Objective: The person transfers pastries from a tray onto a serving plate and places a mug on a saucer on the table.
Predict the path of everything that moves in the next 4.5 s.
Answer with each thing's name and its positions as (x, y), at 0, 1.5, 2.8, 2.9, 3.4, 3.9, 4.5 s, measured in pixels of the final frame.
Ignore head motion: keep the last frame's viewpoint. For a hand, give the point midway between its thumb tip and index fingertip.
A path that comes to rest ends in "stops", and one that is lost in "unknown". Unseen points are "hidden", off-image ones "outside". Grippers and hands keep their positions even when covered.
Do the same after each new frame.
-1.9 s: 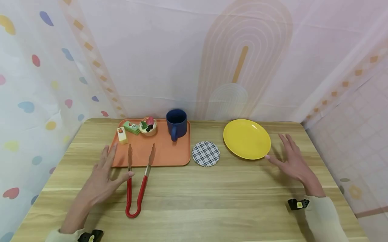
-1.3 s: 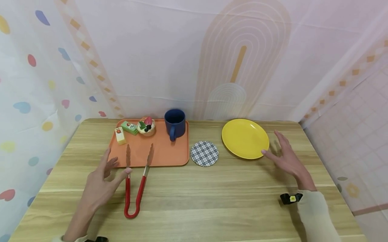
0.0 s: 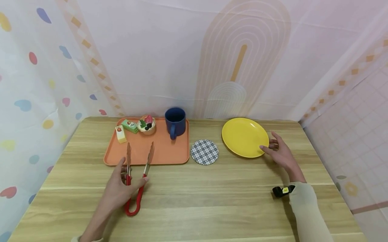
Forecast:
red-handled metal tongs: (145, 176) (139, 176) (117, 163) (116, 162) (114, 159) (114, 157) (112, 156)
left hand: (128, 166) (126, 168) (105, 157) (104, 156) stops

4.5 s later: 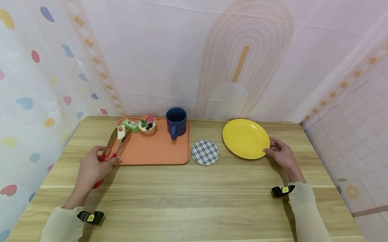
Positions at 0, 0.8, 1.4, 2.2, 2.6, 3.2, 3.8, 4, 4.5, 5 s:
red-handled metal tongs: (113, 155) (110, 155) (107, 157) (112, 154) (115, 153) (119, 151) (124, 149) (127, 149) (135, 145) (143, 141)
yellow and white cake slice: (121, 132) (122, 133) (120, 132) (126, 128) (130, 126) (135, 124) (141, 122) (144, 121) (153, 118) (162, 114)
left hand: (105, 153) (105, 155) (103, 156) (108, 152) (111, 150) (115, 149) (120, 147) (122, 147) (129, 144) (138, 139)

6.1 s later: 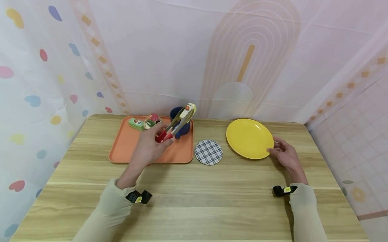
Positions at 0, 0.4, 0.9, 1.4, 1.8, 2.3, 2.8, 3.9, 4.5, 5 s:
red-handled metal tongs: (169, 134) (176, 136) (186, 138) (194, 140) (202, 139) (210, 139) (215, 138) (223, 138) (225, 138) (227, 140)
yellow and white cake slice: (188, 111) (195, 112) (206, 115) (214, 117) (221, 119) (228, 120) (233, 121) (239, 124) (240, 125) (241, 127)
left hand: (164, 134) (170, 134) (180, 137) (189, 138) (197, 138) (203, 138) (209, 137) (217, 137) stops

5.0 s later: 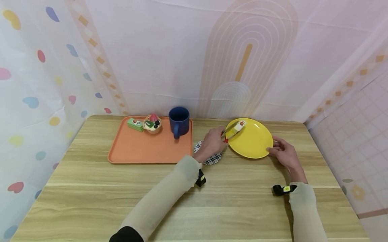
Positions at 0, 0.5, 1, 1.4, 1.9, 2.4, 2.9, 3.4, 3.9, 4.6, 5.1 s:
red-handled metal tongs: (226, 140) (227, 141) (226, 143) (226, 145) (224, 145) (221, 142) (212, 139) (203, 139) (191, 138) (177, 139) (167, 141)
left hand: (218, 136) (216, 137) (215, 139) (214, 141) (213, 139) (209, 138) (202, 135) (192, 134) (181, 133) (166, 134) (157, 137)

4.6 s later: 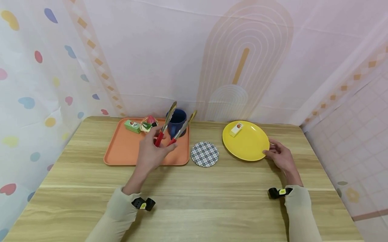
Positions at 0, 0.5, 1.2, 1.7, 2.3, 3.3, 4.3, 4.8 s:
red-handled metal tongs: (173, 141) (164, 143) (152, 148) (141, 152) (129, 154) (116, 155) (119, 149) (119, 147)
left hand: (163, 136) (153, 138) (141, 142) (130, 147) (118, 149) (106, 152) (110, 146) (111, 144)

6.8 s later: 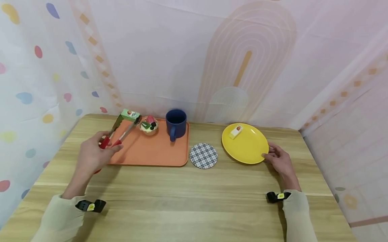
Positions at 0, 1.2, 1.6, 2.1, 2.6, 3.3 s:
red-handled metal tongs: (118, 142) (134, 140) (140, 138) (148, 137) (158, 136) (173, 137)
green cake slice: (130, 115) (149, 112) (155, 110) (164, 109) (174, 110) (191, 111)
left hand: (110, 138) (125, 137) (132, 135) (140, 134) (149, 132) (164, 134)

